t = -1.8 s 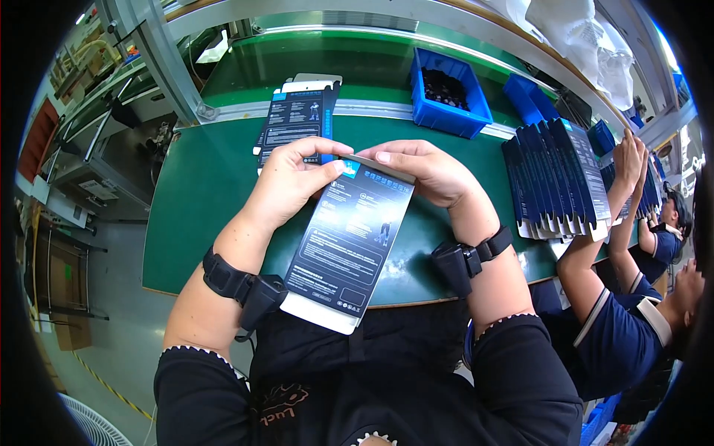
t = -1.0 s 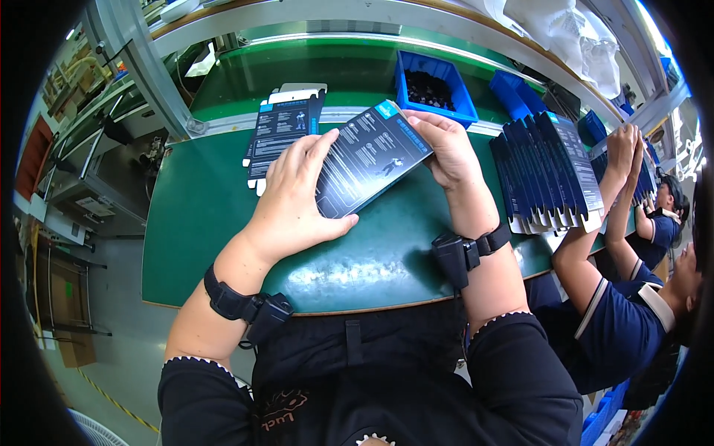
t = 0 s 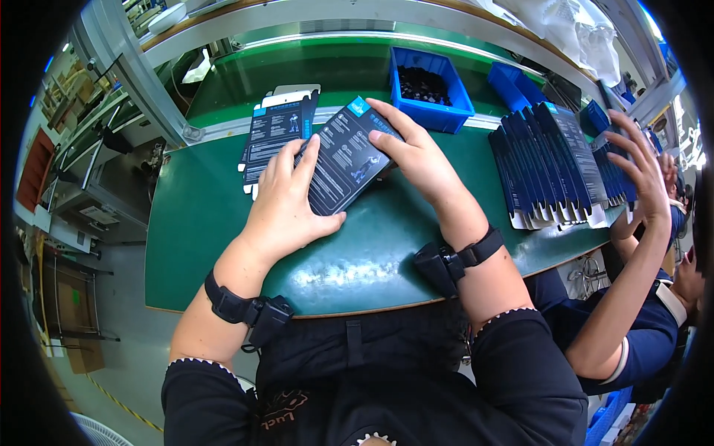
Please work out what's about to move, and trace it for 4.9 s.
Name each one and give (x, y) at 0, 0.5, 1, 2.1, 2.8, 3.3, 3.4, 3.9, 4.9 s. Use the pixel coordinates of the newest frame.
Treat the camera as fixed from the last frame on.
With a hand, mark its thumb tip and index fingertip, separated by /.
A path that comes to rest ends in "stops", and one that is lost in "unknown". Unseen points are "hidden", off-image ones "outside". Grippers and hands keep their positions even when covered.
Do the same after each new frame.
dark blue printed packaging box: (341, 162) (366, 99) hidden hidden hidden hidden hidden hidden hidden
dark blue printed packaging box: (280, 133) (280, 133) (272, 144) (280, 139) (291, 131) (324, 179) (331, 200) (358, 219) (372, 234)
small black plastic hang tab: hidden hidden hidden hidden hidden (394, 98) (383, 112) (358, 138) hidden
left hand: (335, 217)/(319, 140) (255, 136)/(224, 120) (257, 147)/(222, 134) (285, 166)/(244, 133) (270, 151)/(280, 134) (307, 161)/(326, 155) (308, 153)/(332, 155) (333, 184)/(349, 159) (345, 185)/(364, 180)
right hand: (372, 130)/(370, 102) (471, 96)/(461, 109) unknown

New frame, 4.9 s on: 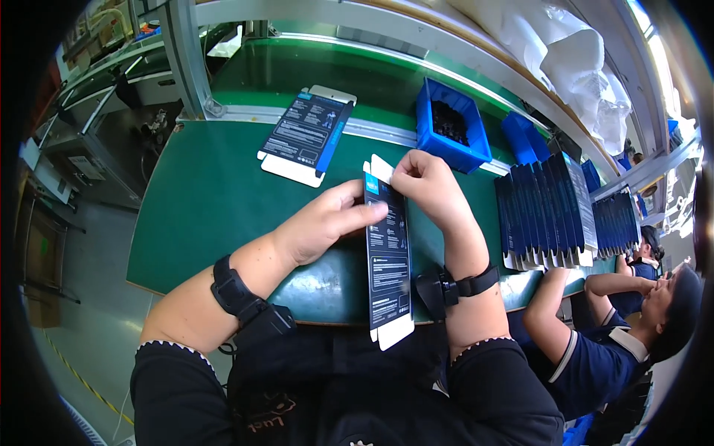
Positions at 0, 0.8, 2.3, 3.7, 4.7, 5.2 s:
dark blue printed packaging box: (388, 252) (386, 274) (380, 203) (368, 219) (366, 228) (357, 256)
left hand: (382, 201)/(394, 199) (365, 201)/(375, 207) (365, 193)/(403, 228) (345, 161)/(339, 156) (334, 157)/(338, 143) (350, 178)/(356, 175)
right hand: (397, 179)/(401, 179) (374, 198)/(365, 176) (433, 143)/(428, 139) (381, 167)/(384, 152) (387, 170)/(391, 142) (387, 166)/(366, 175)

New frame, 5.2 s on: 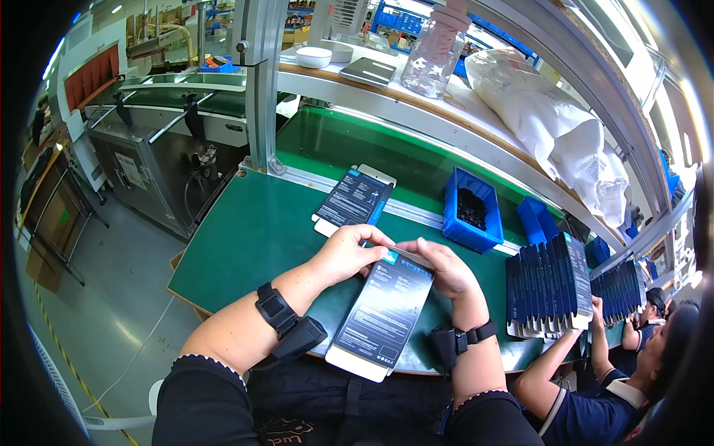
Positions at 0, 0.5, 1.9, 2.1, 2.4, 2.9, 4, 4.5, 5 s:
dark blue printed packaging box: (383, 312) (401, 262) (406, 248) (403, 247) (401, 250) (404, 234) (489, 214) hidden hidden
left hand: (387, 248)/(392, 246) (393, 257)/(391, 220) (382, 286)/(394, 224) stops
right hand: (418, 242)/(399, 248) (443, 228)/(437, 221) (456, 224)/(448, 208) (445, 229)/(445, 207) (431, 245)/(439, 211) (455, 226)/(446, 227) (533, 288)/(501, 284) unknown

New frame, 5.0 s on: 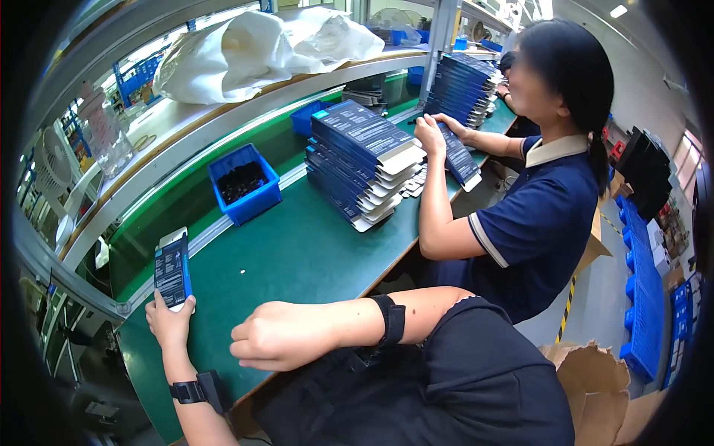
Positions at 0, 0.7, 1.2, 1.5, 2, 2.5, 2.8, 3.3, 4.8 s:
dark blue printed packaging box: (172, 270) (180, 276) (164, 273) (148, 273) (143, 283) (140, 291) (173, 298) (179, 298) (179, 298)
large torn cardboard carton: (591, 396) (591, 396) (591, 396) (591, 396) (607, 352) (586, 359) (557, 365) (611, 386) (611, 386)
left hand: (190, 301)/(155, 290) (167, 298)/(157, 291) (149, 288)/(143, 279) (132, 289)/(130, 285) (129, 300)/(134, 306) (123, 303)/(129, 307) (154, 333)/(147, 336) outside (288, 440)/(291, 439)
right hand: (250, 367)/(260, 351) (284, 357)/(281, 354) (588, 357)/(586, 359) (512, 445)/outside (533, 382)/(497, 401) (496, 404)/(495, 411) (503, 403)/(511, 418) (420, 337)/(410, 323) (476, 328)/(472, 297)

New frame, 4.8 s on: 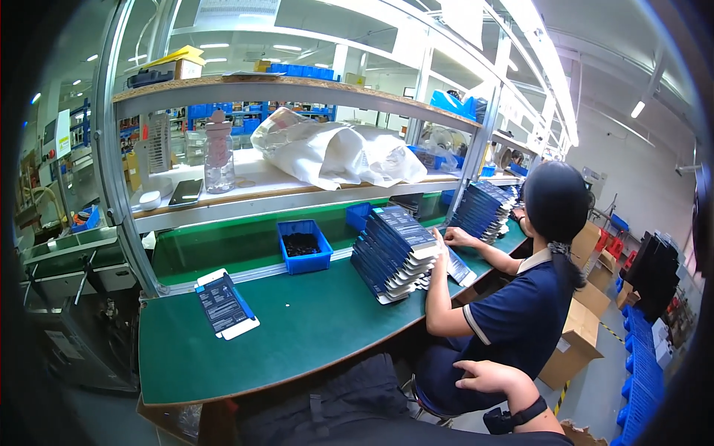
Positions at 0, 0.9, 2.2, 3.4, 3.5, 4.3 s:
left hand: outside outside (170, 252)/(175, 251) (182, 260)/(191, 263) (178, 260)/(188, 261) (168, 287)/(174, 274)
right hand: (456, 385)/(457, 367) (453, 388)/(453, 367) (233, 362)/(229, 364) (219, 347)/(226, 367) (219, 346)/(225, 366) (217, 361)/(210, 343)

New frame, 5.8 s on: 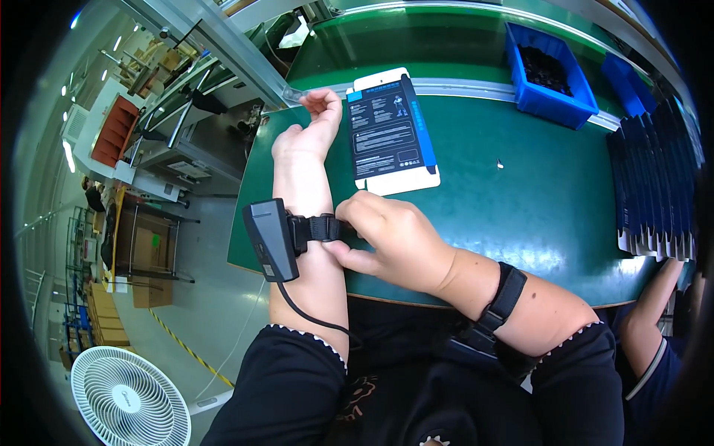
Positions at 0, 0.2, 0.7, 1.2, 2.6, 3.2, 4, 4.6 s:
left hand: (300, 118)/(301, 101) (270, 119)/(286, 99) (231, 123)/(272, 95) (246, 135)/(272, 107) (523, 259)/(499, 274) (530, 251)/(503, 273) (536, 244)/(504, 276) (529, 256)/(514, 273)
right hand: (333, 250)/(342, 219) (330, 245)/(350, 215) (317, 244)/(351, 253) (303, 252)/(339, 260) (524, 67)/(484, 98) (510, 66)/(482, 99) unknown

